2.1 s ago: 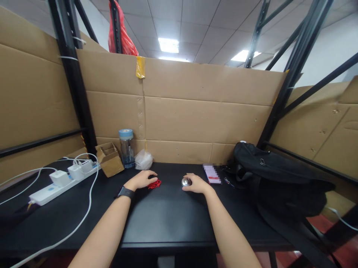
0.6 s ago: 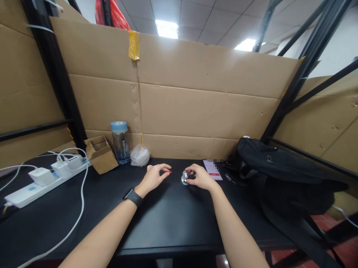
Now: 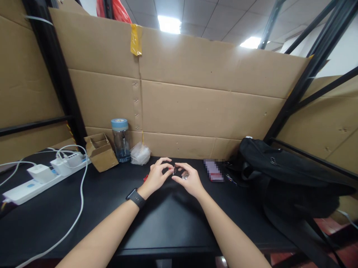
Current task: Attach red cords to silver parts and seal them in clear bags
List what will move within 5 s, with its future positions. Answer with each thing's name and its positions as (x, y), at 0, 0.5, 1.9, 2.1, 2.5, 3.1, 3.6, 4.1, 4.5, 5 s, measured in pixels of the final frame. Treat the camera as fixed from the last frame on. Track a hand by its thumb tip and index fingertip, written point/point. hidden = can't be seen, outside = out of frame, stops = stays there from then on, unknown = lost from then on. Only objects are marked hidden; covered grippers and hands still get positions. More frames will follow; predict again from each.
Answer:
silver metal disc: (174, 170) (175, 171) (170, 174) (167, 172) stops
silver metal disc: hidden hidden hidden hidden (186, 179) (185, 176) (176, 173) stops
short red cord: hidden hidden hidden hidden (155, 178) (167, 171) (173, 173) stops
left hand: (173, 170)/(174, 171) (173, 171)/(174, 172) (174, 175)/(175, 175) (166, 165)/(167, 166) (156, 180)/(158, 179) (169, 173)/(169, 172) (176, 175)/(174, 173) (174, 172)/(175, 174) stops
right hand: (174, 178)/(175, 165) (173, 178)/(175, 165) (180, 175)/(179, 174) (182, 175)/(181, 172) (187, 182)/(184, 177) (187, 179)/(183, 175) (176, 179)/(176, 167) (176, 178)/(177, 167) (176, 177)/(180, 170) (175, 178)/(177, 170)

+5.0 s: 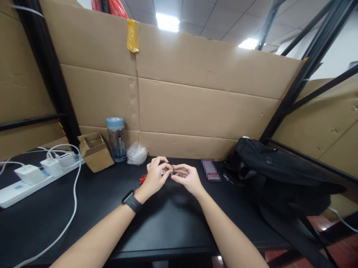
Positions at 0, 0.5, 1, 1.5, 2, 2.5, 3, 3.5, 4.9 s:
silver metal disc: (173, 171) (173, 174) (173, 172) (175, 181) (169, 187) stops
short red cord: (171, 170) (172, 173) (171, 171) (176, 178) (172, 184) (172, 184) (173, 184) (173, 184) hidden
small clear zip bag: hidden hidden hidden hidden hidden hidden (141, 147) (160, 146) (174, 168)
left hand: (171, 170)/(171, 171) (171, 170)/(171, 172) (170, 171)/(171, 172) (161, 163)/(161, 165) (147, 168)/(148, 163) (142, 162)/(142, 154) (142, 157)/(144, 148) (152, 161)/(160, 149) (159, 171)/(159, 174)
right hand: (173, 178)/(175, 170) (176, 170)/(176, 169) (173, 175)/(174, 172) (177, 176)/(176, 177) (173, 181)/(173, 182) (172, 185)/(172, 183) (174, 182)/(174, 181) (178, 176)/(177, 167) (176, 184)/(175, 187)

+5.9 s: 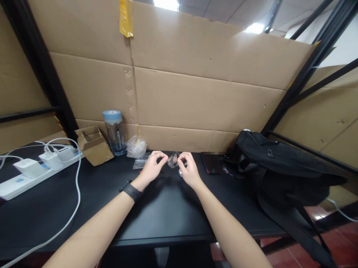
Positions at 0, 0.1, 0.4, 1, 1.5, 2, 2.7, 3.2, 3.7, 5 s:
silver metal disc: (175, 159) (174, 159) (173, 160) (172, 162) (177, 161) (180, 162) (180, 167) (179, 181) (180, 184) (167, 173)
silver metal disc: (181, 172) (180, 172) (178, 169) (173, 164) (177, 163) (181, 164) (180, 168) (179, 182) (180, 186) (167, 177)
short red cord: (175, 158) (174, 158) (173, 159) (173, 159) (172, 160) (176, 159) (183, 163) (181, 179) (183, 182) (168, 173)
short red cord: hidden hidden hidden hidden hidden hidden (184, 165) (181, 180) (183, 183) (168, 175)
small clear zip bag: (172, 161) (172, 161) (172, 161) (172, 161) (172, 161) (172, 161) (165, 165) (163, 169) (162, 171) (167, 176)
left hand: (167, 157)/(167, 159) (168, 158)/(168, 159) (168, 158)/(169, 160) (169, 159)/(170, 161) (167, 159)/(169, 160) (172, 172)/(174, 166) (171, 177)/(175, 173) (164, 196)/(174, 188) (158, 192)/(174, 189) (151, 189)/(169, 191)
right hand: (180, 160)/(179, 162) (179, 160)/(178, 162) (177, 161)/(177, 163) (174, 163)/(175, 165) (178, 161)/(178, 155) (181, 159)/(182, 155) (184, 173)/(179, 162) (182, 189)/(178, 183) (183, 191)/(182, 186) (170, 173)/(171, 165)

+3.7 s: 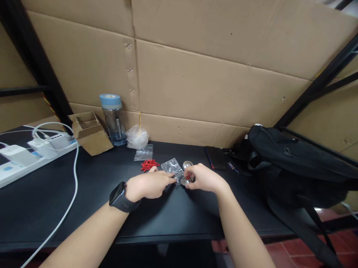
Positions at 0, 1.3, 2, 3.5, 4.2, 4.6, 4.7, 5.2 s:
silver metal disc: (185, 180) (171, 167) (172, 167) (173, 162) (174, 165) (174, 163) (174, 162) (172, 165)
silver metal disc: (185, 182) (171, 171) (173, 169) (173, 162) (174, 164) (174, 165) (174, 163) (172, 166)
short red cord: (188, 177) (172, 167) (174, 167) (174, 165) (174, 164) (175, 163) (175, 162) hidden
short red cord: (189, 179) (172, 169) (174, 168) (174, 166) (175, 165) (175, 164) (175, 162) hidden
small clear zip bag: (172, 170) (174, 174) (174, 171) (175, 162) (175, 165) (175, 164) (175, 162) (172, 164)
left hand: (162, 187)/(179, 184) (154, 183)/(173, 186) (165, 170)/(164, 170) (165, 162)/(164, 152) (170, 164)/(171, 163) (168, 162)/(170, 159) stops
right hand: (188, 187)/(187, 181) (174, 167)/(175, 158) (180, 169)/(180, 169) (182, 162)/(179, 157) (175, 167)/(171, 163) (179, 159)/(175, 157) (179, 160)/(176, 155) (175, 167)/(171, 162)

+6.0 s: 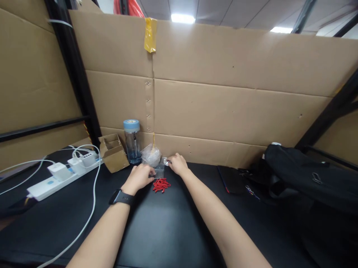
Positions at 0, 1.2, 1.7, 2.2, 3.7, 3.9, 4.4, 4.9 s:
silver metal disc: hidden (199, 187) (200, 187) (199, 187) (190, 181) stops
small clear zip bag: (158, 171) (154, 159) (189, 168) stops
left hand: (152, 178)/(155, 176) (154, 158)/(153, 154) (181, 167)/(178, 167) (165, 176)/(164, 179) (187, 178)/(187, 180) stops
right hand: (169, 164)/(167, 162) (199, 174)/(195, 172) (203, 194)/(199, 185) (203, 195)/(197, 187) (189, 189)/(189, 173) (189, 188)/(191, 173) (188, 188)/(190, 174) (187, 188)/(190, 181)

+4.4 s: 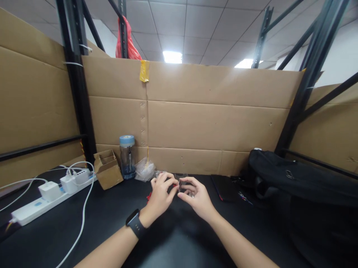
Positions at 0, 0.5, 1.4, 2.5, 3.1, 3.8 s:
silver metal disc: (180, 186) (179, 186) (181, 210) (181, 216) stops
silver metal disc: hidden hidden hidden (192, 197) (181, 188) (179, 187)
short red cord: (177, 185) (178, 185) (183, 208) (183, 213) stops
short red cord: hidden hidden hidden (164, 187) (178, 187) (177, 187)
left hand: (176, 186)/(178, 187) (176, 186)/(178, 187) (159, 186)/(159, 188) (164, 184)/(162, 188) (178, 188)/(179, 189) (177, 187)/(178, 189)
right hand: (179, 195)/(181, 182) (178, 195)/(182, 189) (184, 206)/(186, 209) (197, 200)/(189, 193) (184, 196)/(181, 181) (180, 196)/(182, 182)

